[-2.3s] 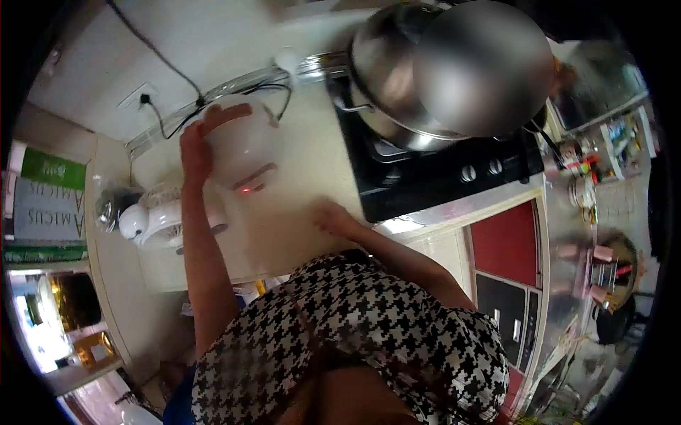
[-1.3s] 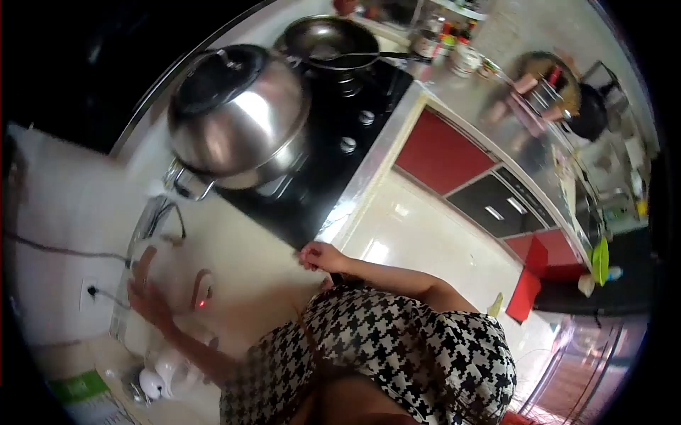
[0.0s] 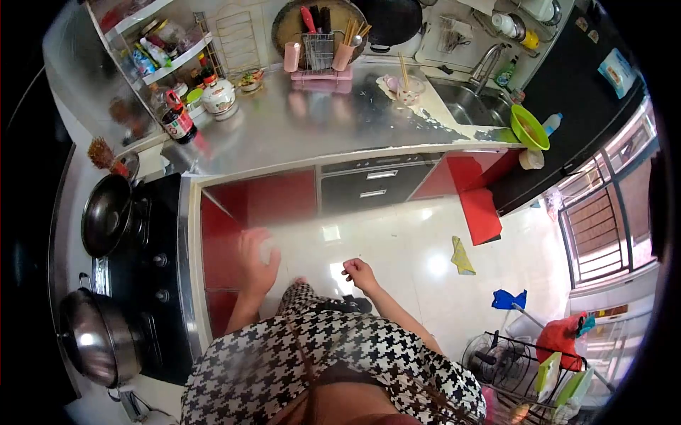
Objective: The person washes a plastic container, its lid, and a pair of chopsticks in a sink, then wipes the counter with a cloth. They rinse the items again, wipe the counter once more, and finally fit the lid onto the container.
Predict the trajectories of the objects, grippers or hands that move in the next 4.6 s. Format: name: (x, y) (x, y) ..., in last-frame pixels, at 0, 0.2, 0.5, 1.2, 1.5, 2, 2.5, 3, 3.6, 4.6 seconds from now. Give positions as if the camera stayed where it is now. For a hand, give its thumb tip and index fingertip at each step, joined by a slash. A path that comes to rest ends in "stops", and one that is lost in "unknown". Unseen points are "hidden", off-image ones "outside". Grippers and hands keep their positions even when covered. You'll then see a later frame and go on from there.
clear round container with fruit print: (408, 93) (408, 93) (408, 93) (408, 93) (408, 93) (407, 93) (426, 99) (457, 111) (466, 110) (463, 102)
pair of wooden chopsticks: (404, 74) (404, 74) (404, 74) (404, 74) (404, 74) (404, 74) (425, 78) (458, 90) stops
left hand: (274, 249)/(269, 237) (300, 215)/(297, 203) (314, 159)/(311, 147) (390, 135)/(385, 124) (412, 114)/(398, 109) (404, 95)/(393, 97) (424, 103)/(414, 95) (454, 112)/(446, 108) (463, 110)/(455, 104) (457, 106)/(452, 99)
right hand: (346, 265)/(344, 266) (359, 252)/(357, 254) (374, 214)/(372, 218) (428, 185)/(425, 188) (457, 179)/(453, 183) (461, 147)/(457, 150) (453, 106)/(451, 109) (461, 105)/(457, 103) (465, 97)/(462, 92) (456, 96)/(453, 98)

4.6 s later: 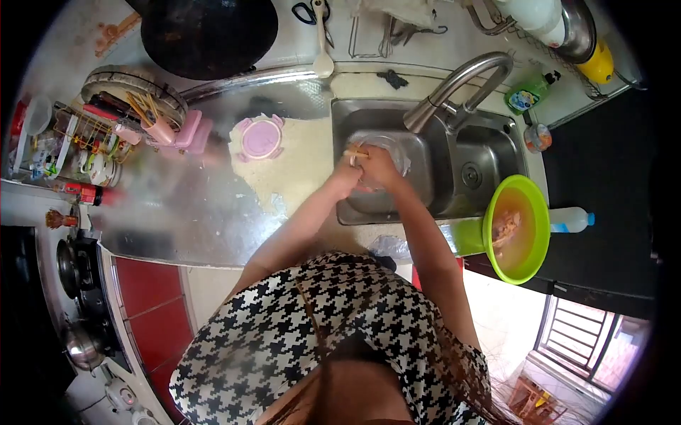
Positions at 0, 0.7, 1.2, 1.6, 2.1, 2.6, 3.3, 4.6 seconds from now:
clear round container with fruit print: (383, 158) (381, 153) (378, 157) (375, 154) (373, 166) (371, 176) (373, 168) (377, 135)
pair of wooden chopsticks: (359, 154) (363, 161) (367, 174) (371, 185) (368, 193) (372, 206) (376, 204) (394, 153)
left hand: (362, 171)/(362, 148) (363, 167)/(358, 147) (366, 168)/(364, 151) (364, 169)/(369, 148) (354, 168)/(360, 161) (393, 174)/(396, 162) (363, 181)/(368, 170) (362, 150)/(366, 118)
right hand: (356, 156)/(358, 153) (360, 158)/(364, 157) (427, 153)/(420, 147) (387, 185)/(382, 177) (385, 191)/(388, 187) (390, 196)/(392, 194) (388, 198)/(387, 191) (385, 150)/(380, 152)

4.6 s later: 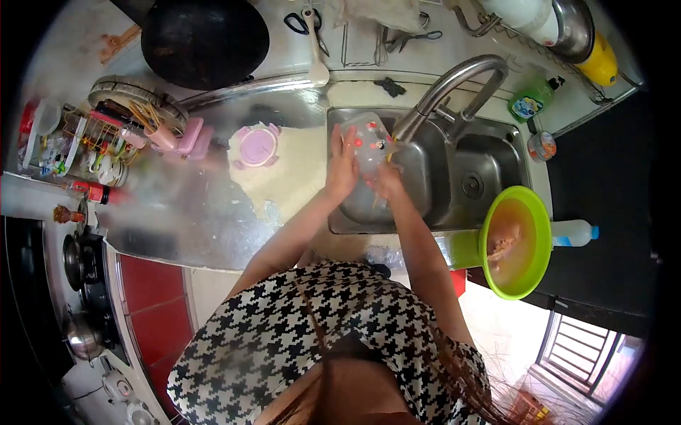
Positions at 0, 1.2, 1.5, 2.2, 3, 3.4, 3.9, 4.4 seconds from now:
clear round container with fruit print: (368, 143) (375, 154) (384, 155) (383, 161) (382, 159) (379, 169) (382, 162) (396, 174)
pair of wooden chopsticks: (387, 161) (429, 96) (455, 75) (419, 84) (423, 78) (396, 139) (386, 131) (413, 161)
left hand: (350, 159)/(352, 127) (368, 168)/(360, 144) (378, 170)/(368, 152) (380, 174)/(368, 155) (377, 172)/(367, 155) (375, 174)/(365, 154) (366, 157)/(376, 136) (386, 171)/(390, 149)
right hand: (378, 158)/(374, 160) (429, 120)/(433, 121) (443, 98)/(449, 93) (431, 107)/(433, 105) (436, 91)/(439, 85) (388, 169)/(396, 168) (393, 149)/(396, 147) (409, 166)/(414, 163)

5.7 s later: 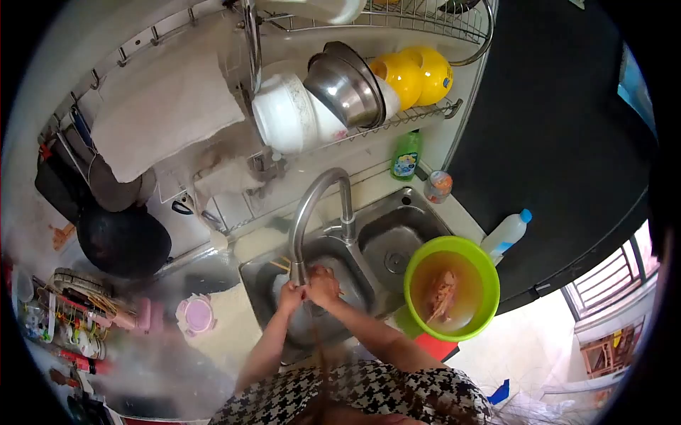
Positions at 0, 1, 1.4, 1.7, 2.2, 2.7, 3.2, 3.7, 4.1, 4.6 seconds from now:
clear round container with fruit print: (293, 286) (300, 289) (303, 285) (299, 290) (308, 285) (310, 288) (309, 283) (315, 296) (309, 296) (315, 296)
pair of wooden chopsticks: (285, 266) (325, 256) (318, 254) (312, 250) (316, 250) (308, 255) (313, 265) (336, 304) (333, 306) (341, 306)
left hand: (303, 285)/(304, 287) (306, 282)/(305, 278) (309, 284)/(311, 281) (295, 282)/(306, 281) (307, 284)/(314, 280) (306, 288)/(309, 286) (302, 287)/(308, 287) (291, 289)/(299, 293) (316, 303)/(311, 300) (291, 300)/(296, 286)
right hand: (307, 278)/(311, 270) (319, 263)/(313, 274) (311, 264)/(321, 267) (305, 281)/(323, 269) (314, 273)/(329, 260) (308, 282)/(323, 271) (307, 282)/(321, 267) (320, 276)/(313, 286) (315, 282)/(316, 288) (325, 291)/(330, 282)

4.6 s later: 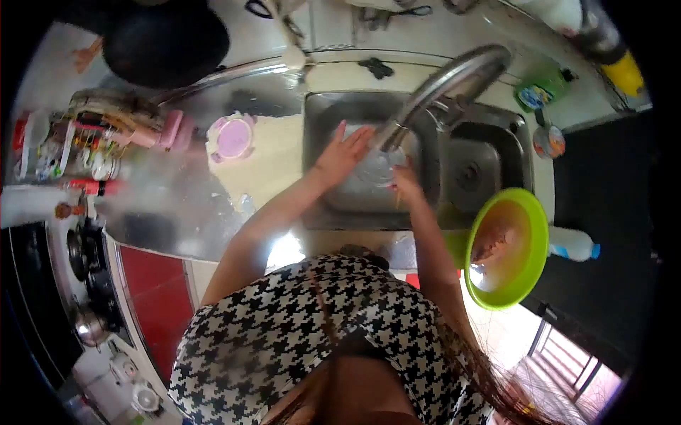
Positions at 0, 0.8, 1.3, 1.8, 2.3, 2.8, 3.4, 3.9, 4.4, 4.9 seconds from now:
clear round container with fruit print: (379, 165) (383, 149) (392, 146) (379, 155) (418, 146) (402, 142) (369, 148) (380, 161) (376, 157) (365, 167)
pink snap lid: (233, 138) (259, 159) (296, 173) (369, 173) (381, 173) (329, 135) (267, 145) stops
pair of wooden chopsticks: (400, 191) (399, 186) (411, 170) (407, 154) (441, 130) (431, 132) (392, 185) (406, 164) (401, 167) (390, 180)
left hand: (353, 159)/(366, 145) (263, 166)/(246, 154) (287, 171)/(264, 160) (357, 168)/(355, 157) (369, 154)/(368, 153) (317, 138)/(314, 135) (305, 148)/(282, 131) (370, 137)/(371, 125) (364, 143)/(363, 132) (365, 143)/(362, 132)
right hand: (393, 165)/(402, 158) (393, 163)/(393, 157) (405, 159)/(415, 144) (400, 163)/(414, 139) (428, 160)/(446, 139) (414, 157)/(428, 139) (386, 161)/(390, 148) (397, 165)/(407, 146) (394, 163)/(400, 145) (382, 171)/(388, 152)

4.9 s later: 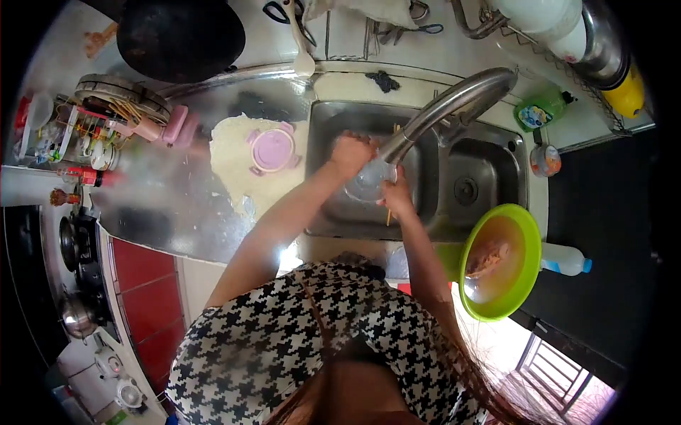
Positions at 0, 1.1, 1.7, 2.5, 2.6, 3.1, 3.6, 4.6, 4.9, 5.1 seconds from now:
clear round container with fruit print: (368, 177) (379, 168) (382, 179) (381, 172) (380, 167) (370, 165) (376, 165) (377, 168) (359, 169) (350, 168)
pair of wooden chopsticks: (392, 191) (403, 180) (374, 130) (409, 170) (418, 163) (385, 177) (420, 182) (421, 105) (417, 106) (424, 102)
left hand: (370, 154)/(368, 143) (360, 168)/(360, 160) (365, 180)/(372, 153) (368, 183)/(361, 159) (366, 180)/(360, 158) (360, 178)/(351, 155) (375, 168)/(361, 150) (365, 175)/(382, 180) (346, 173)/(366, 175) (340, 175)/(360, 174)
right hand: (385, 182)/(391, 163) (395, 179)/(404, 162) (382, 151)/(392, 144) (396, 181)/(407, 175) (402, 180)/(415, 173) (401, 184)/(402, 183) (370, 164)/(381, 160) (418, 114)/(422, 99) (423, 108)/(427, 99) (424, 107)/(431, 98)

